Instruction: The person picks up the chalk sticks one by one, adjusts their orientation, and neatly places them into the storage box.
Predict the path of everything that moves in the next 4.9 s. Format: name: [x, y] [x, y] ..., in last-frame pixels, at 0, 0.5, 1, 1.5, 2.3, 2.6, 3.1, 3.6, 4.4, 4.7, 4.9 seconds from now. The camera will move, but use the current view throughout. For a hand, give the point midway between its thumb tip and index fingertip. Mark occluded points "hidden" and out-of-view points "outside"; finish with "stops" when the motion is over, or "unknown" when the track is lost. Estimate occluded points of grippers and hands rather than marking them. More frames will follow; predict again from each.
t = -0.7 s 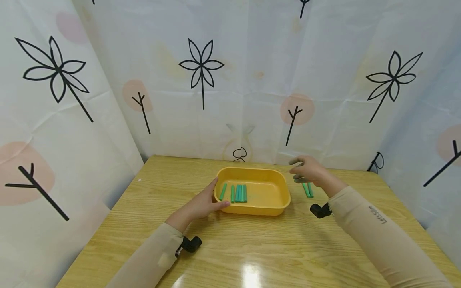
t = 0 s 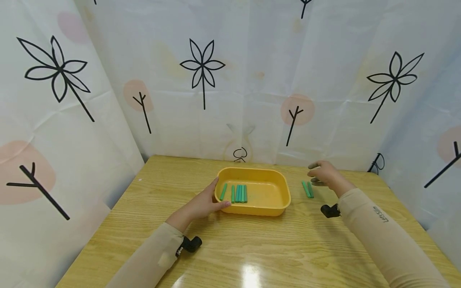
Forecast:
green chalk stick: [311, 190] [311, 190] [311, 190] [311, 189] [314, 193] [314, 192] [312, 183] [308, 174] [282, 168] [271, 172] [264, 176]
right hand: [308, 171] [312, 178] [313, 183] [310, 184] [312, 189] [311, 187] [309, 179] [304, 168] [280, 162] [268, 167] [262, 171]

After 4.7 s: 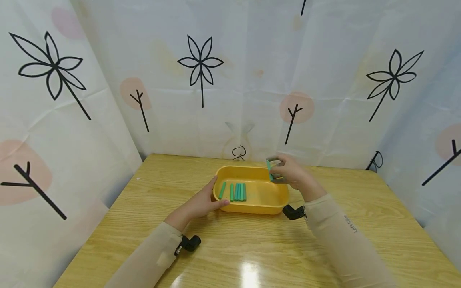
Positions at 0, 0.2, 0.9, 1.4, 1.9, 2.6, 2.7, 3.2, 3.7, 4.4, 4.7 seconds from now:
green chalk stick: [270, 170] [263, 174] [251, 189] [247, 192] stops
right hand: [267, 165] [261, 169] [249, 184] [247, 186] [250, 183] [259, 174] [261, 172] [274, 166] [290, 164] [303, 174] [305, 179]

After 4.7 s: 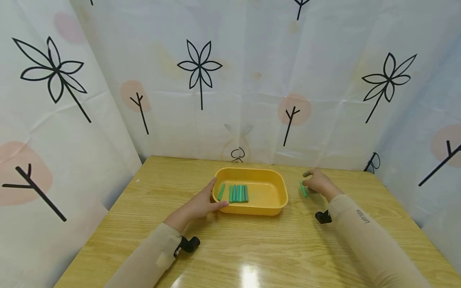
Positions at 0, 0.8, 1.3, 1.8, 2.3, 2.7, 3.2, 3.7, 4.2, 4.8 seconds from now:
green chalk stick: [303, 189] [304, 189] [303, 193] [302, 191] [299, 181] [291, 175] [271, 173] [259, 181] [256, 188] [254, 192]
right hand: [303, 180] [301, 186] [300, 190] [298, 188] [294, 176] [286, 170] [267, 168] [256, 177] [253, 185] [251, 188]

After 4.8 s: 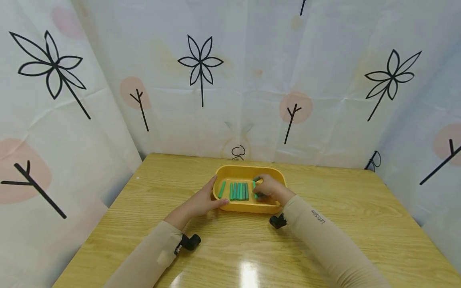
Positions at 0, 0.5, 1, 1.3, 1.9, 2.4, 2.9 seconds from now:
right hand: [252, 186] [250, 188] [253, 186] [254, 186] [262, 183] [271, 181] [278, 182]

